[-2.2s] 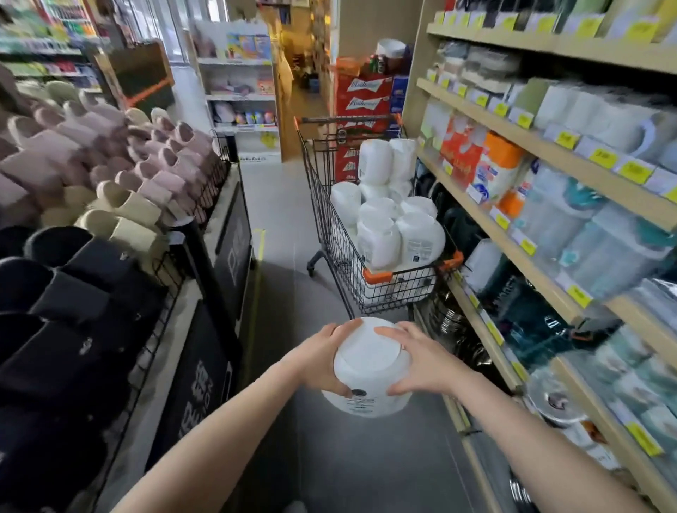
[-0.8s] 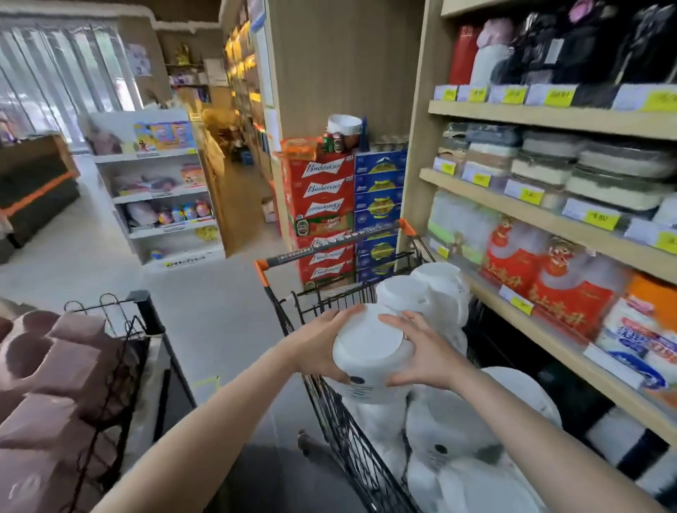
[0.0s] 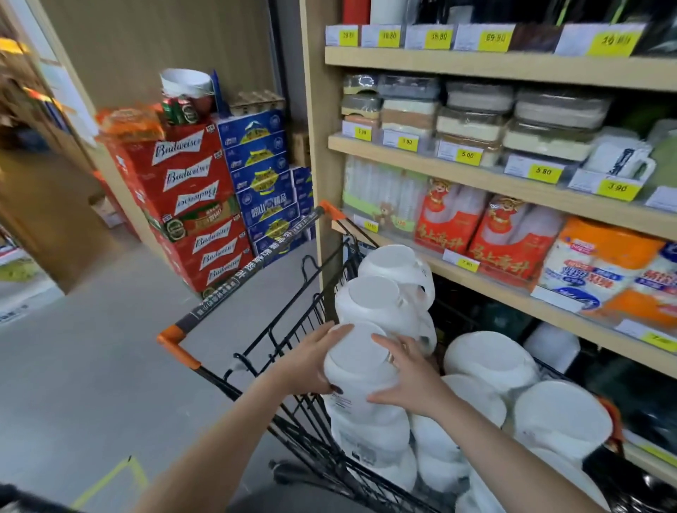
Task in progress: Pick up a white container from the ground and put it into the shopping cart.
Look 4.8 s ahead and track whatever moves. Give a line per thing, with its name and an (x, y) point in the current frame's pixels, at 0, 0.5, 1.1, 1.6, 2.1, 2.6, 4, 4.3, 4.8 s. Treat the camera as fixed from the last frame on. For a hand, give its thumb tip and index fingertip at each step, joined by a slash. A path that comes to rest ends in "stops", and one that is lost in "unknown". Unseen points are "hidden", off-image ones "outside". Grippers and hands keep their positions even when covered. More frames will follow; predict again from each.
white plastic laundry container: (362, 370) (359, 369) (344, 349) stops
left hand: (341, 388)/(349, 320) (339, 370)/(343, 319) (580, 437)/(588, 423) outside unknown
right hand: (368, 394)/(370, 331) (361, 391)/(368, 325) outside outside unknown

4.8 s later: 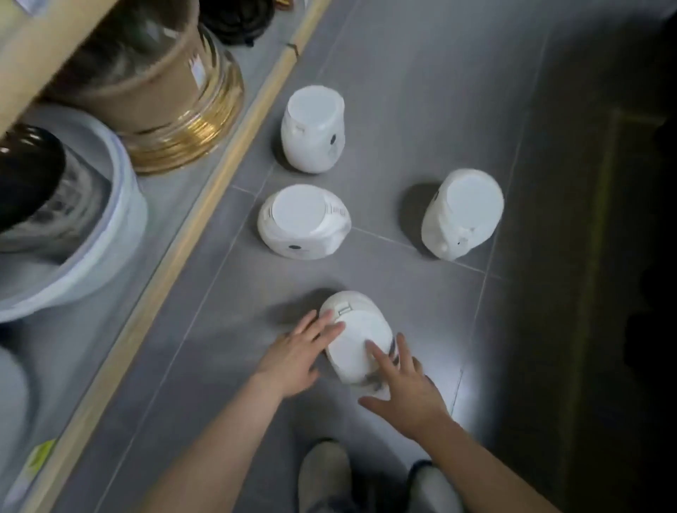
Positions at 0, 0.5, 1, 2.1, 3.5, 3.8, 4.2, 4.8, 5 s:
white plastic laundry container: (357, 336) (374, 354) (373, 353) hidden hidden hidden hidden hidden hidden
left hand: (313, 363)/(343, 316) (347, 404)/(360, 329) (353, 393)/(355, 311) unknown
right hand: (359, 393)/(369, 333) (386, 397)/(384, 329) (387, 403)/(379, 327) unknown

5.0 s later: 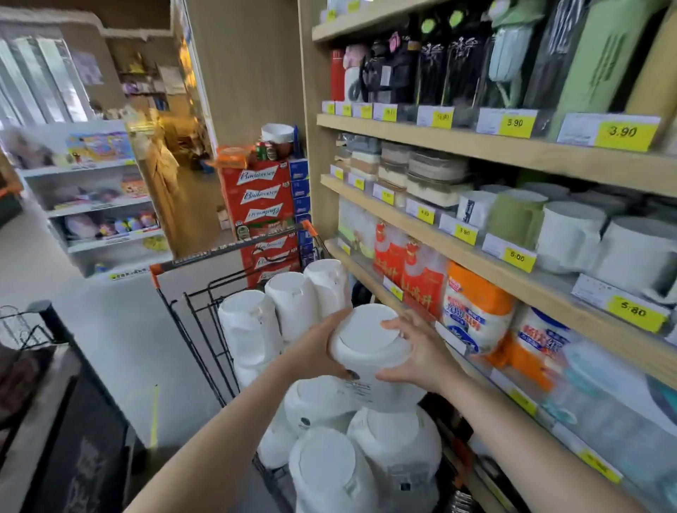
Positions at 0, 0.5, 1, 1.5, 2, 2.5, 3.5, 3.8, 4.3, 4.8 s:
white plastic laundry container: (374, 358) (371, 328) (373, 338) (368, 332) (361, 325) (359, 336) stops
left hand: (358, 375)/(348, 305) (349, 329)/(355, 287) (347, 334)/(364, 291) (344, 323)/(358, 292) (371, 343)/(386, 322) (352, 456)/(369, 433) unknown
right hand: (376, 375)/(378, 325) (359, 330)/(370, 300) (359, 338)/(378, 308) (359, 330)/(373, 303) (405, 411)/(424, 382) outside/(416, 481) unknown

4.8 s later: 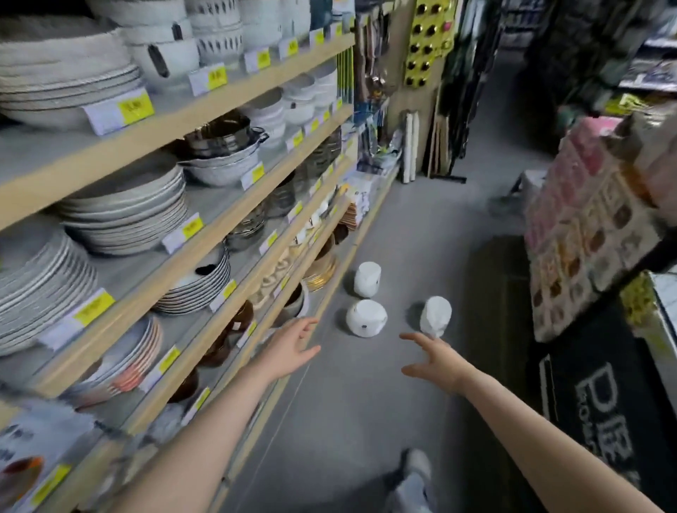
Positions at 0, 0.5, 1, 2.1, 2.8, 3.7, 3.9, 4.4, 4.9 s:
white plastic laundry container: (366, 318) (366, 318) (366, 318) (362, 240) (335, 367) hidden hidden hidden hidden
left hand: (320, 346)/(316, 319) (373, 273)/(367, 264) (369, 315)/(363, 288) (362, 228)/(338, 221) (319, 354)/(261, 378) unknown
right hand: (402, 369)/(400, 336) (415, 272)/(409, 253) (384, 301)/(381, 278) (368, 223)/(354, 212) (323, 331)/(277, 322) unknown

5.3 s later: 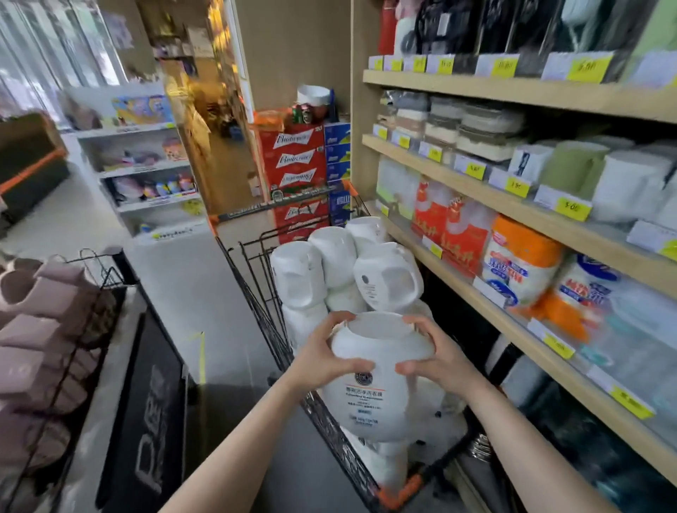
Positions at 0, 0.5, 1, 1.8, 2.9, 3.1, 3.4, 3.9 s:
white plastic laundry container: (388, 276) (388, 276) (388, 276) (401, 280) (371, 256) hidden hidden hidden
white plastic laundry container: (379, 376) (348, 281) (355, 284) (354, 290) (340, 280) hidden hidden hidden
left hand: (372, 368)/(354, 323) (335, 296)/(348, 250) (345, 284)/(357, 252) (357, 274)/(367, 260) (448, 329)/(467, 319) (515, 426)/(542, 418) outside unknown
right hand: (395, 370)/(397, 323) (341, 296)/(361, 263) (400, 264)/(400, 243) (421, 296)/(426, 268) (460, 377)/(472, 371) (537, 504)/(552, 493) outside unknown

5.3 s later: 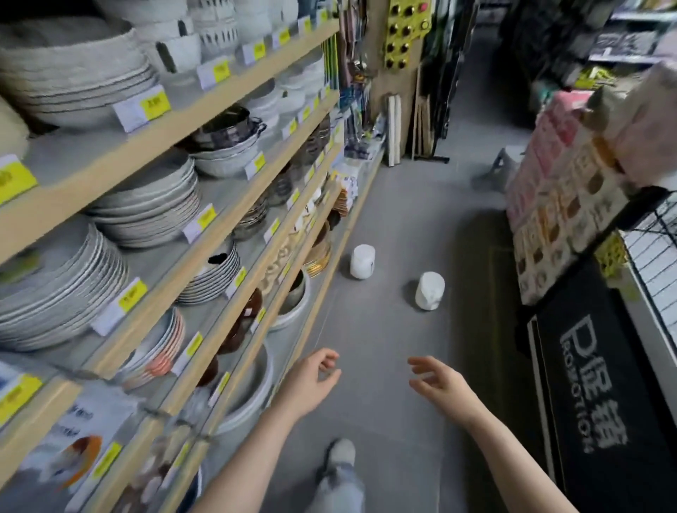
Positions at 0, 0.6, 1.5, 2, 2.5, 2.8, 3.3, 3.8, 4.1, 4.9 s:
white plastic laundry container: (429, 291) (429, 291) (431, 288) (433, 298) (430, 281) (428, 227) (417, 186) (377, 247) (365, 400) hidden
left hand: (338, 372)/(338, 360) (381, 226)/(381, 218) (418, 281)/(431, 271) (425, 294)/(433, 275) (425, 273)/(427, 256) (428, 215)/(420, 200) (415, 159)/(388, 166) (371, 218)/(337, 243) (368, 387)/(309, 446) unknown
right hand: (409, 380)/(405, 364) (436, 247)/(441, 238) (427, 292)/(435, 276) (435, 304)/(439, 282) (435, 273)/(437, 259) (438, 212)/(437, 200) (428, 153)/(418, 145) (372, 203)/(349, 200) (352, 345)/(314, 348) unknown

